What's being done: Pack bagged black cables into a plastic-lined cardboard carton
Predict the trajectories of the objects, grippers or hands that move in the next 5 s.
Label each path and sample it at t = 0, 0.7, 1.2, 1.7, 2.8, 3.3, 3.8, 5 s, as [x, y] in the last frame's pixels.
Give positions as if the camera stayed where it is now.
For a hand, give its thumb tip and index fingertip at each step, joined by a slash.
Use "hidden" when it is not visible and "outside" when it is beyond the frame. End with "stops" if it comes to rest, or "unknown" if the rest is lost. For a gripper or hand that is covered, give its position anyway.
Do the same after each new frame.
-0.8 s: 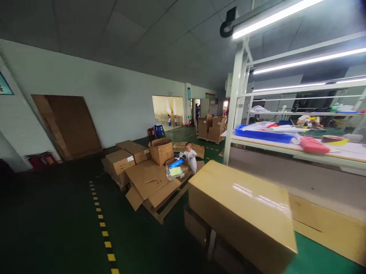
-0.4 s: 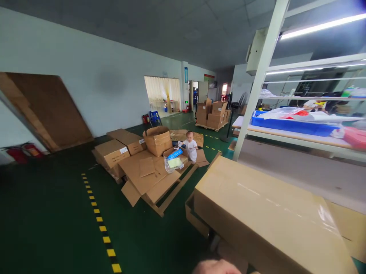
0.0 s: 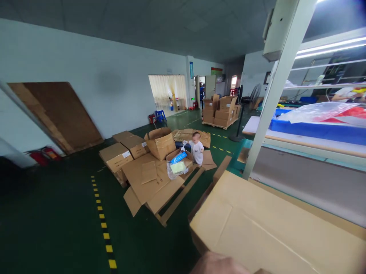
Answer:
gold-handled scissors: hidden [230, 189] [213, 178] [212, 177] [221, 178] [214, 178] [209, 177] [216, 189]
large taped cardboard carton: [274, 228] outside outside outside outside outside outside outside

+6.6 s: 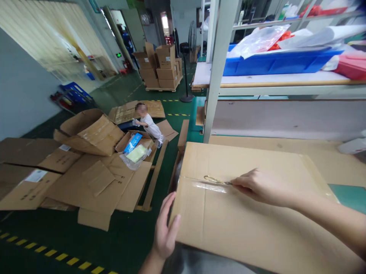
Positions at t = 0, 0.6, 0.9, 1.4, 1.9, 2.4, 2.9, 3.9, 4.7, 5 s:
gold-handled scissors: [218, 181] [236, 183] [246, 185] [273, 188] [315, 194] [340, 197] [359, 200] [364, 198] [365, 200] [364, 201]
large taped cardboard carton: [252, 202] [252, 201] [248, 201] [247, 199] [241, 200] [233, 200] [226, 198] [223, 196] [222, 196] [220, 195]
left hand: [175, 215]/[173, 196] [174, 210]/[171, 195] [173, 211]/[170, 196] [172, 208]/[164, 203] [178, 208]/[168, 213] [174, 206]/[166, 214] [175, 206]/[169, 216] [179, 205]/[168, 215] [176, 206]/[167, 214] [174, 206]/[166, 214]

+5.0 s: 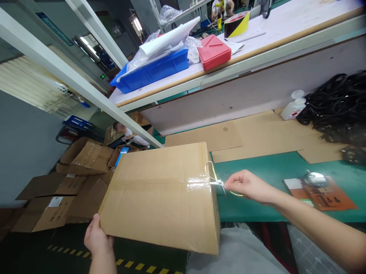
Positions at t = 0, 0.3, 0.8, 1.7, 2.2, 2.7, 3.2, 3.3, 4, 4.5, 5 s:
gold-handled scissors: [220, 183] [223, 185] [226, 199] [237, 252] [252, 257] [242, 193] [236, 183] [236, 184] [230, 185] [223, 190] [217, 185]
large taped cardboard carton: [164, 193] [164, 191] [163, 190] [162, 180] [160, 190] [164, 197] [175, 187] [176, 187] [176, 188] [169, 188] [164, 192]
left hand: [102, 213]/[100, 219] [102, 213]/[99, 219] [103, 212]/[100, 218] [102, 214]/[102, 215] [103, 222]/[94, 221] [213, 193]/[203, 184] [208, 189]/[207, 180] [208, 190]/[208, 180] [217, 180]/[205, 191] [206, 174]/[208, 175] [202, 171]/[204, 173]
right hand: [224, 186]/[229, 193] [225, 187]/[230, 194] [230, 205]/[234, 213] [241, 268]/[249, 272] outside/[257, 270] [247, 199]/[243, 204] [244, 187]/[236, 197] [243, 187]/[236, 198] [236, 189]/[230, 198] [230, 195]/[225, 203] [232, 188]/[225, 186]

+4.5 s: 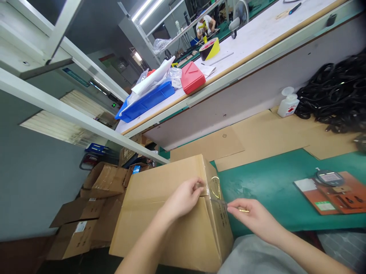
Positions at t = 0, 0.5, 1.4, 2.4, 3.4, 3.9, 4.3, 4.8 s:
gold-handled scissors: [222, 201] [215, 197] [220, 199] [212, 196] [216, 194] [216, 195] [216, 193] [215, 179]
large taped cardboard carton: [169, 205] [164, 209] [163, 211] [163, 210] [162, 209] [163, 209] [164, 210] [164, 212]
left hand: [202, 187]/[205, 187] [196, 186]/[199, 186] [198, 193]/[200, 192] [201, 193]/[204, 195] stops
right hand: [227, 206]/[226, 214] [230, 199]/[223, 197] [229, 195]/[225, 194] [216, 191]/[224, 197] [222, 191]/[232, 196] [221, 189]/[230, 192] [220, 188]/[228, 190] [218, 174]/[226, 176]

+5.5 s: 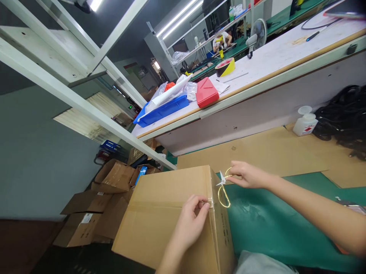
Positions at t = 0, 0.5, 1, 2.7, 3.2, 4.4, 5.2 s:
gold-handled scissors: [223, 183] [220, 185] [219, 152] outside [115, 220] [128, 199] [127, 206]
large taped cardboard carton: [173, 215] [175, 214] [175, 215] [131, 231] [141, 216] [131, 219] [108, 222]
left hand: [208, 203]/[210, 206] [208, 203]/[211, 205] [209, 203]/[211, 204] outside/[104, 270] [111, 224]/[119, 224] [125, 204]/[128, 205] [124, 209]/[125, 213]
right hand: [227, 179]/[233, 182] [222, 180]/[233, 183] [223, 149]/[231, 155] unknown

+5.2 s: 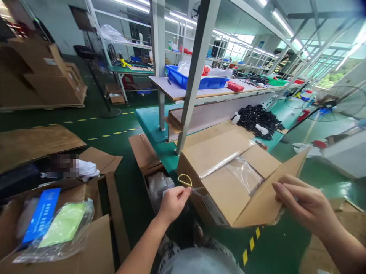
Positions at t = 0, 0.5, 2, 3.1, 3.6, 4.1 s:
gold-handled scissors: [189, 185] hidden [190, 189] [175, 204] [167, 211] [267, 240]
large taped cardboard carton: [232, 175] [230, 173] [232, 168] stops
right hand: [273, 188]/[282, 205] [247, 182]/[248, 179] [214, 166]/[195, 160] [200, 125]/[205, 122] [246, 155]/[242, 152] [341, 240]/[313, 213]

